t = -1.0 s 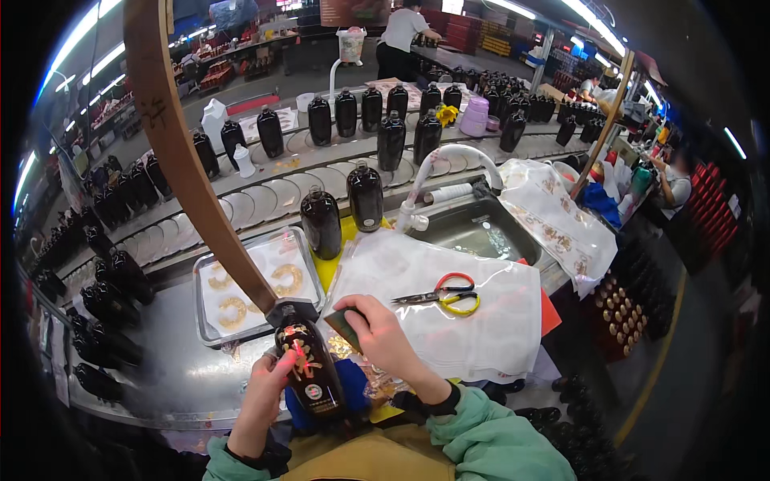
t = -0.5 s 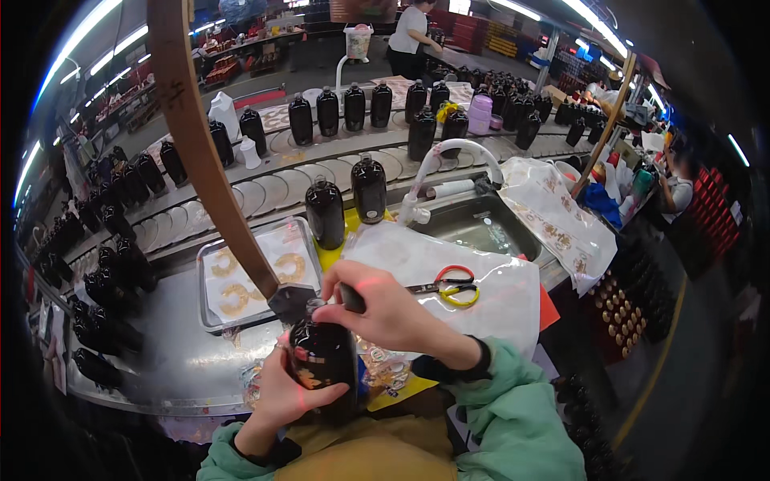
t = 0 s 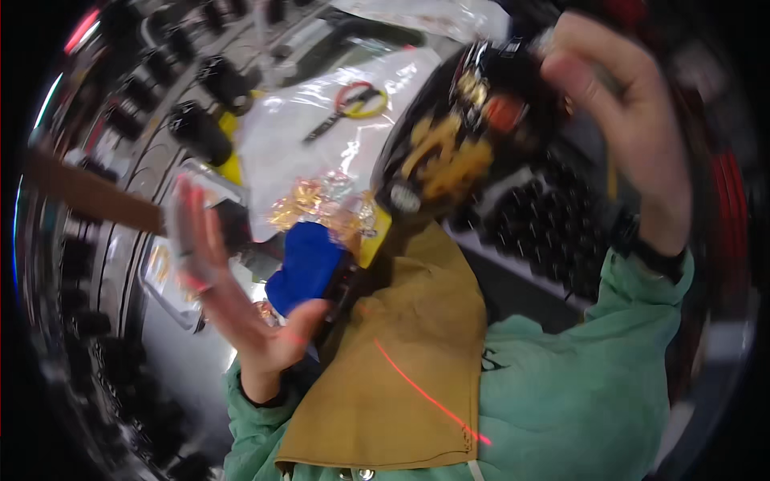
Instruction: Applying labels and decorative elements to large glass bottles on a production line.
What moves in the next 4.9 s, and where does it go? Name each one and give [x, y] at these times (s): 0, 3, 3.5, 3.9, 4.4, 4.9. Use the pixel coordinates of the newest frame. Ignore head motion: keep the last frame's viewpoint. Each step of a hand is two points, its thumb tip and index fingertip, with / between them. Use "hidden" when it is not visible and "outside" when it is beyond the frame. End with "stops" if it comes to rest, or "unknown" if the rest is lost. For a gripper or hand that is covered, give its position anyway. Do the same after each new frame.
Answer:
dark glass bottle with gold label: [463, 130] [541, 183] [559, 202] [557, 192] hidden hidden
dark green scraper card: hidden hidden hidden hidden [530, 170] [449, 183]
right hand: [545, 76]/[546, 74] [552, 182]/[552, 181] [566, 201]/[567, 202] [570, 188]/[570, 187] [519, 155]/[519, 151] [427, 169]/[421, 160]

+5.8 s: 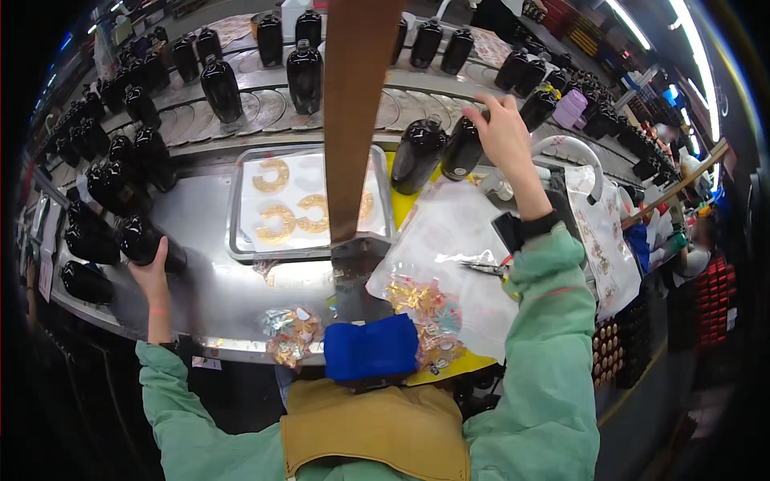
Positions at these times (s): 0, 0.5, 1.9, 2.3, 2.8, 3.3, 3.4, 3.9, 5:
dark glass bottle with round emblem: [464, 147] [484, 173] [359, 309] [351, 316] [350, 319] [374, 312] [374, 309] [367, 313] [380, 314]
dark green scraper card: [502, 254] [518, 177] hidden [529, 252] [537, 250] [550, 247] [534, 264] hidden [414, 262]
red and yellow scissors: [493, 269] [493, 269] [510, 270] [460, 256] stops
gold character decal: hidden hidden hidden hidden hidden [497, 237] [470, 254] [386, 332] [378, 305]
left hand: [164, 241]/[142, 232] [203, 292]/[149, 258] [378, 318]/[342, 264] [368, 324]/[333, 270] [365, 329]/[326, 271] [394, 367]/[355, 287] [388, 359]/[355, 291] [357, 340]/[343, 282] [388, 338]/[348, 284]
right hand: [476, 114]/[483, 102] [499, 164]/[511, 154] [527, 275]/[527, 267] [517, 255]/[520, 251] [563, 237]/[564, 235] [532, 235]/[530, 227] [513, 245]/[508, 237] [407, 279]/[386, 274] [373, 259]/[380, 249]

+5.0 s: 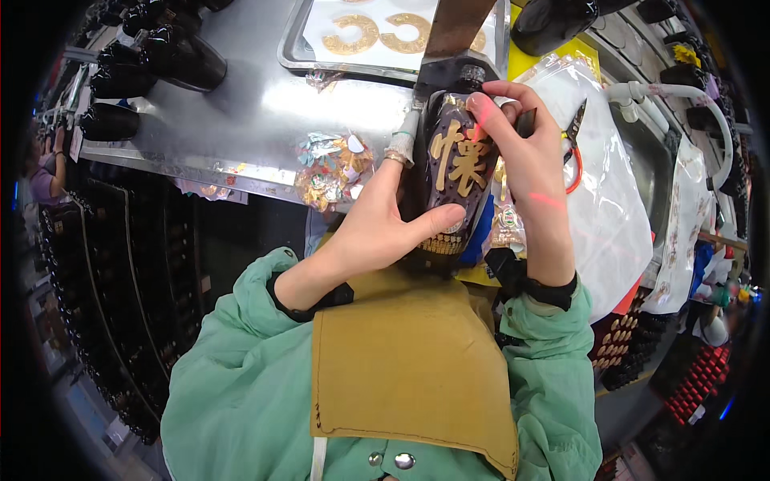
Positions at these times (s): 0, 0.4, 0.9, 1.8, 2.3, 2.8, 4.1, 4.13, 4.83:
dark green scraper card: [525, 124] [520, 167] [523, 176] [518, 176] [520, 175] [517, 176] [457, 147] [459, 133] [498, 169]
left hand: [456, 212]/[425, 123] [445, 173]/[432, 127] [449, 193]/[430, 128] [441, 147]/[422, 99] [453, 168]/[426, 101] [451, 171]/[423, 105] [469, 195]/[433, 119] [469, 195]/[434, 119] [370, 123]/[427, 114]
right hand: [472, 97]/[481, 92] [480, 136]/[493, 107] [482, 152]/[495, 115] [478, 152]/[491, 121] [467, 163]/[495, 120] [471, 160]/[492, 122] [492, 149]/[477, 121] [492, 143]/[477, 112] [505, 206]/[491, 185]

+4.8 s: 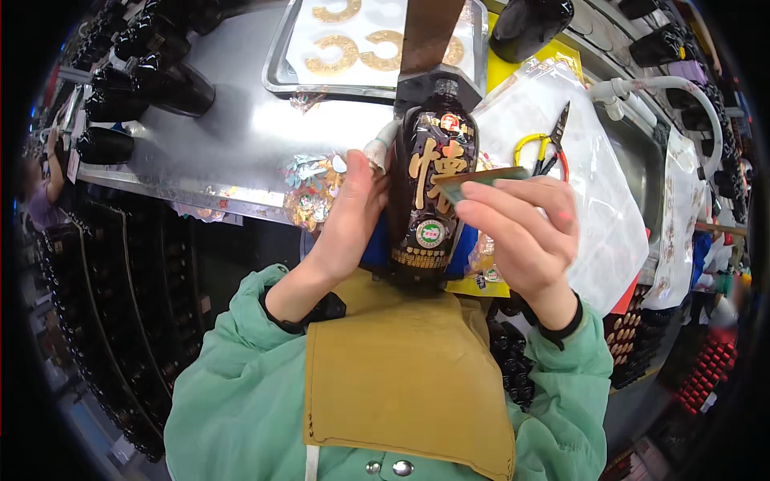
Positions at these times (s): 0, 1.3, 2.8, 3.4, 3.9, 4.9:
dark green scraper card: [476, 183] [496, 146] [497, 145] [497, 144] [498, 163] hidden
left hand: [349, 145]/[409, 131] [429, 120]/[422, 97] [438, 111]/[439, 107] [427, 114]/[437, 106] [414, 117]/[420, 87] [356, 159]/[382, 107]
right hand: [486, 219]/[470, 200] [455, 126]/[462, 118] [460, 122]/[462, 120] [459, 124]/[461, 120] [486, 115]/[466, 115] [444, 131]/[425, 107]

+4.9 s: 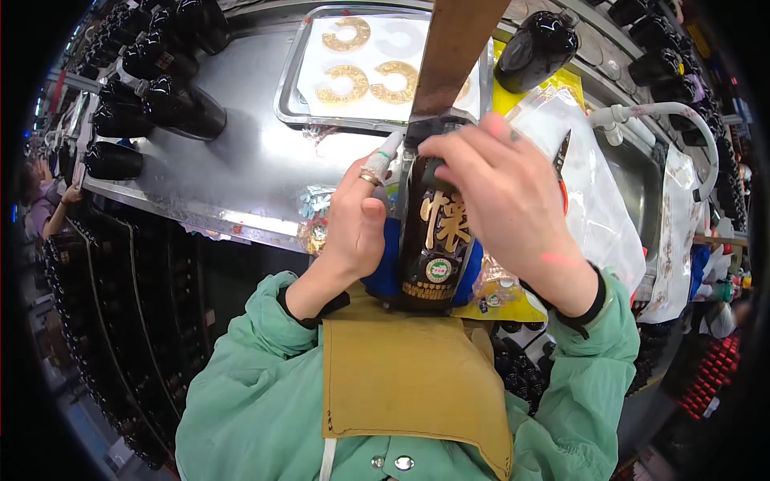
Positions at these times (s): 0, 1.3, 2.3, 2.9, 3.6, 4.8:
dark green scraper card: hidden [498, 178] [494, 190] [439, 189] [448, 230] [526, 216]
gold character decal: [445, 220] [443, 219] [448, 218] [444, 220] [440, 204] [441, 217]
left hand: [373, 204]/[393, 145] [449, 158]/[449, 155] [452, 199]/[450, 153] [318, 183]/[393, 152] [362, 181]/[396, 165] [445, 270]/[459, 215]
right hand: [452, 174]/[435, 154] [465, 164]/[467, 155] [512, 153]/[483, 142] [467, 204]/[451, 196] [466, 260]/[459, 252] [533, 207]/[541, 192]

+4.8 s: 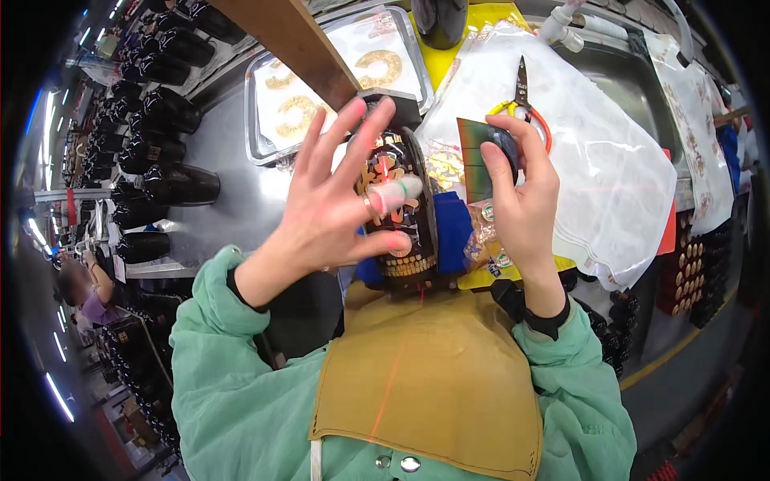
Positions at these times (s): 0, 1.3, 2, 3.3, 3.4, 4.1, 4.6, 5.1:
dark green scraper card: [485, 158] [339, 124] [365, 184] [408, 95] [372, 137] [373, 101] [357, 112] [402, 76]
left hand: [414, 243]/[409, 184] [300, 208]/[328, 153] [256, 218]/[305, 162] [307, 167]/[349, 134] [295, 152]/[362, 132] [296, 154]/[369, 131] [298, 159]/[367, 136] [285, 165]/[349, 130]
right hand: [488, 146]/[491, 127] [375, 149]/[350, 137] [406, 188]/[367, 188] [420, 92]/[397, 82] [383, 118]/[357, 111] [386, 91]/[367, 81] [381, 93]/[361, 86] [411, 84]/[394, 70]

